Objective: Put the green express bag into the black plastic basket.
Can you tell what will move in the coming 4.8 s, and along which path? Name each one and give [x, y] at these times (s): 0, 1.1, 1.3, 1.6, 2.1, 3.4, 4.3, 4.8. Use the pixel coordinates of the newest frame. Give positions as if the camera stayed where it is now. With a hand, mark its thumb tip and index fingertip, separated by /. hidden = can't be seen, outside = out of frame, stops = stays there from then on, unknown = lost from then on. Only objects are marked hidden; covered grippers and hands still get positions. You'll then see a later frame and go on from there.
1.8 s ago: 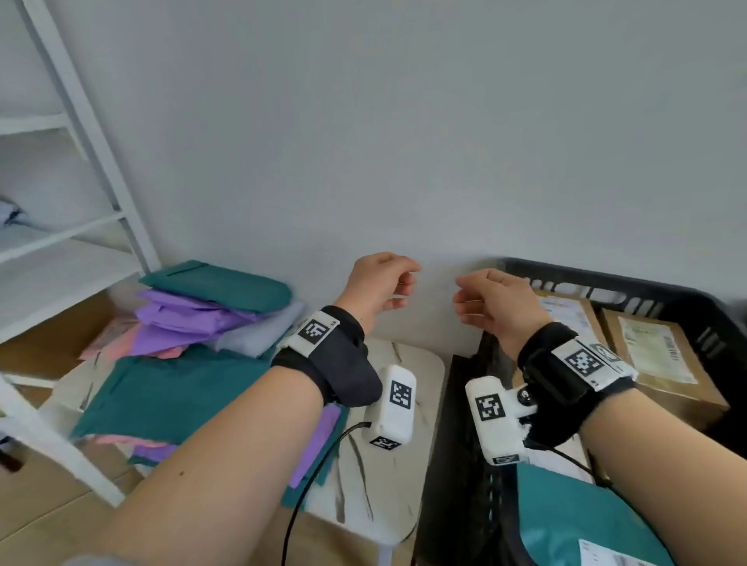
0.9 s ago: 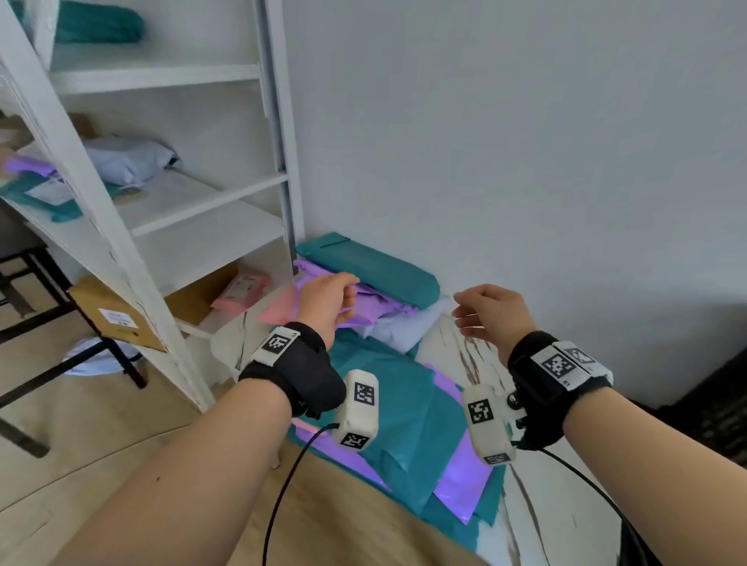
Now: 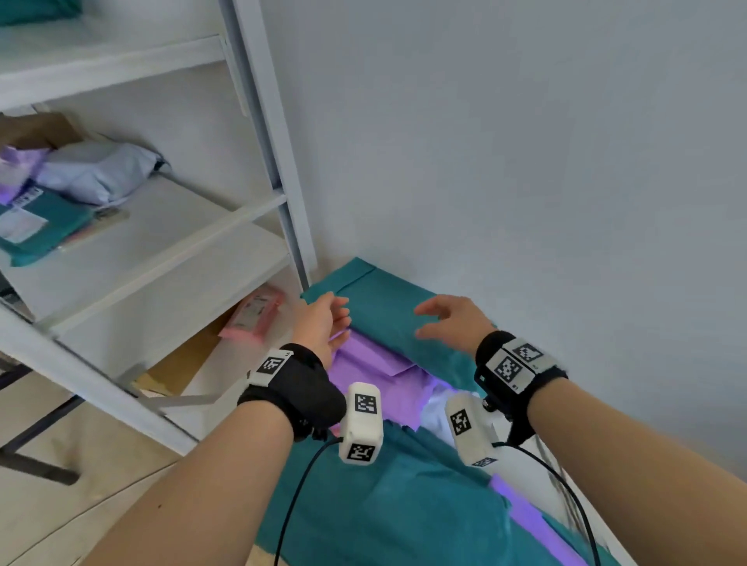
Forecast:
small green express bag: [391, 309] [422, 262] [442, 258] [443, 250] [429, 254] [462, 273] [617, 359] outside
left hand: [332, 296]/[347, 301] [366, 257]/[370, 256] [375, 271]/[379, 264] [391, 253]/[395, 245] [385, 224]/[390, 218] [411, 230]/[415, 222] [584, 299]/[583, 300] unknown
right hand: [417, 334]/[415, 316] [494, 223]/[491, 221] [516, 220]/[516, 221] [527, 244]/[523, 238] [497, 276]/[498, 238] [504, 296]/[507, 268] outside/[660, 509] unknown

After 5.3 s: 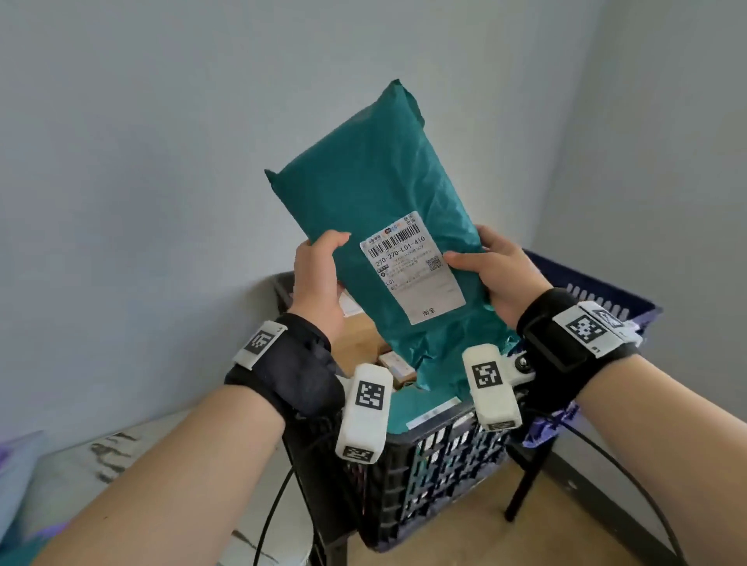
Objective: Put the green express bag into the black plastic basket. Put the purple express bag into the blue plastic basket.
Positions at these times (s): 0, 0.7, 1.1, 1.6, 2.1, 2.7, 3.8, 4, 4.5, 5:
small green express bag: [391, 239] [429, 329] [433, 390] [441, 405] [435, 412] [436, 407] [391, 422] hidden hidden hidden
left hand: [349, 238]/[352, 236] [390, 273]/[398, 269] [399, 328]/[404, 335] [412, 388]/[406, 383] [399, 383]/[403, 389] [400, 376]/[406, 384] [122, 369]/[129, 369] [3, 429]/[10, 429] outside outside
right hand: [443, 259]/[442, 238] [434, 320]/[419, 312] [431, 368]/[414, 366] [446, 378]/[444, 369] [446, 377]/[438, 391] [430, 374]/[432, 376] [203, 349]/[207, 349] [137, 386]/[138, 388] [43, 430]/[44, 431] outside

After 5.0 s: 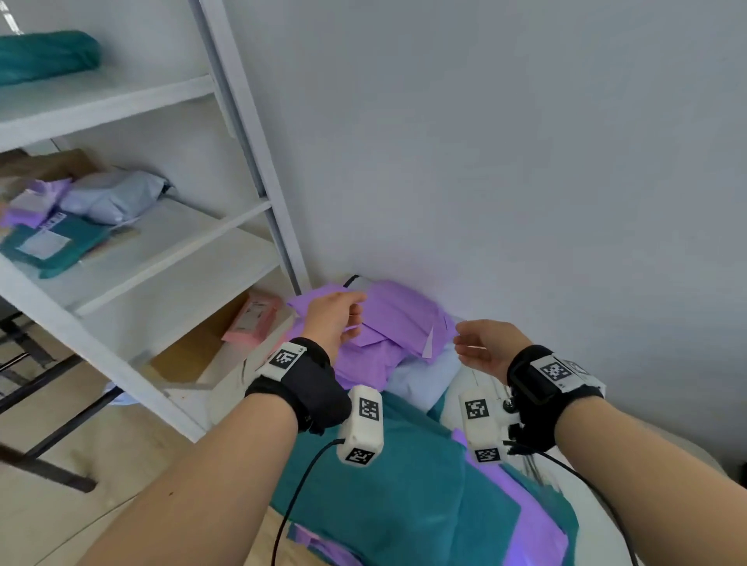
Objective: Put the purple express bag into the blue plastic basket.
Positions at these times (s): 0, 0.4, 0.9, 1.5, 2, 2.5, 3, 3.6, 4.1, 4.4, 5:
small purple express bag: [409, 317] [409, 317] [409, 317] [423, 281] [455, 272] [474, 276] [478, 293] [496, 226] [503, 244] [499, 246] [503, 293]
left hand: [361, 297]/[363, 296] [376, 284]/[378, 285] [383, 269]/[388, 269] [407, 298]/[418, 267] [434, 235]/[423, 237] [450, 226]/[442, 228] [485, 250]/[480, 249] [475, 200]/[483, 209] [492, 212]/[496, 216] [489, 213]/[494, 216] [495, 236]/[497, 253]
right hand: [458, 333]/[459, 334] [445, 349]/[444, 355] [441, 344]/[438, 348] [440, 284]/[438, 280] [536, 239]/[533, 230] [565, 262]/[550, 261] [504, 255]/[504, 252] [561, 262]/[556, 263] [551, 235]/[557, 241] [549, 235]/[557, 242] [549, 282]/[553, 293]

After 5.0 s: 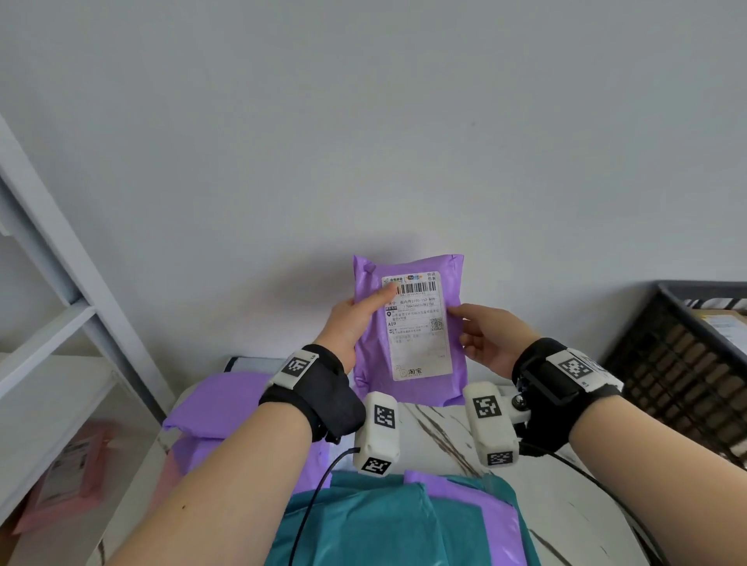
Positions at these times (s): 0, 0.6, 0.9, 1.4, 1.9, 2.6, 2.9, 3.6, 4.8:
small purple express bag: [411, 330] [521, 380] [697, 393] outside outside outside outside outside outside
left hand: [398, 286]/[396, 298] [505, 324]/[503, 336] [653, 310]/[637, 325] outside outside outside outside outside outside
right hand: [446, 311]/[452, 319] [559, 369]/[555, 375] [723, 361]/[686, 367] outside outside outside outside outside outside

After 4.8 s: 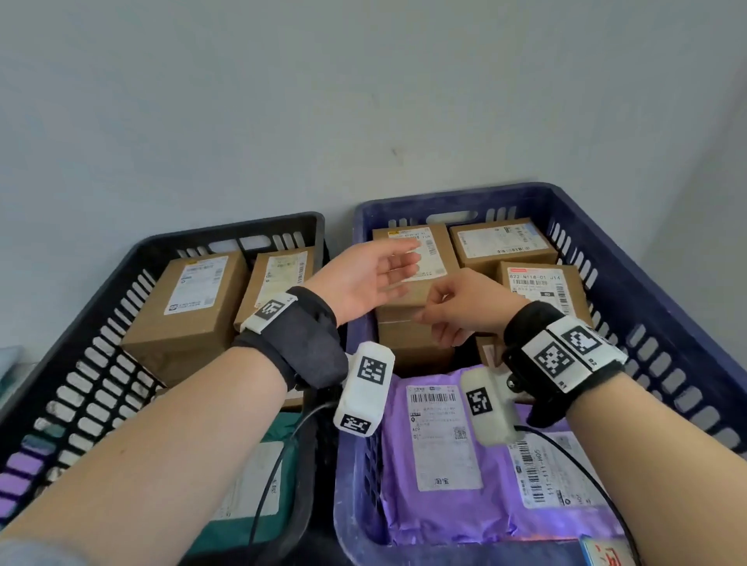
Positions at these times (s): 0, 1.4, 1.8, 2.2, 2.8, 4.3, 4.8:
left hand: [414, 246]/[421, 246] outside outside outside outside outside outside
right hand: [411, 315]/[427, 317] outside outside outside outside outside outside

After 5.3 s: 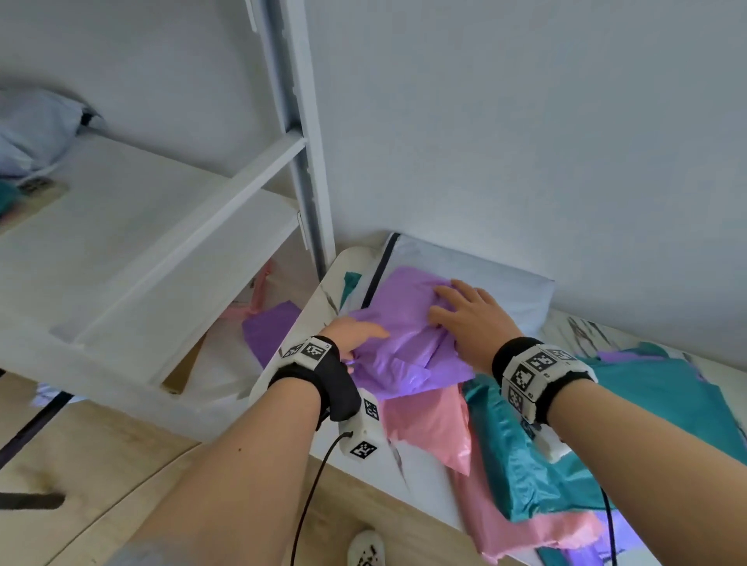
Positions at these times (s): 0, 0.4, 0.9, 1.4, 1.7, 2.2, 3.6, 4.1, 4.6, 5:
small wrinkled purple express bag: [411, 315] [493, 300] [557, 327] [551, 313] [551, 287] [668, 268] outside outside outside outside
wide purple express bag: [414, 371] [472, 346] [552, 375] [558, 375] [573, 360] [597, 405] stops
left hand: [388, 334]/[375, 323] [446, 306]/[445, 302] [500, 307]/[495, 295] [525, 316]/[520, 313] [508, 288]/[513, 289] [609, 220]/[581, 228] [745, 177]/[737, 180] [746, 183]/[730, 186] [733, 191]/[717, 195] outside
right hand: [461, 343]/[437, 324] [544, 317]/[524, 304] [636, 360]/[597, 347] [561, 356]/[555, 335] [588, 313]/[581, 312] outside/[745, 238] outside outside outside outside

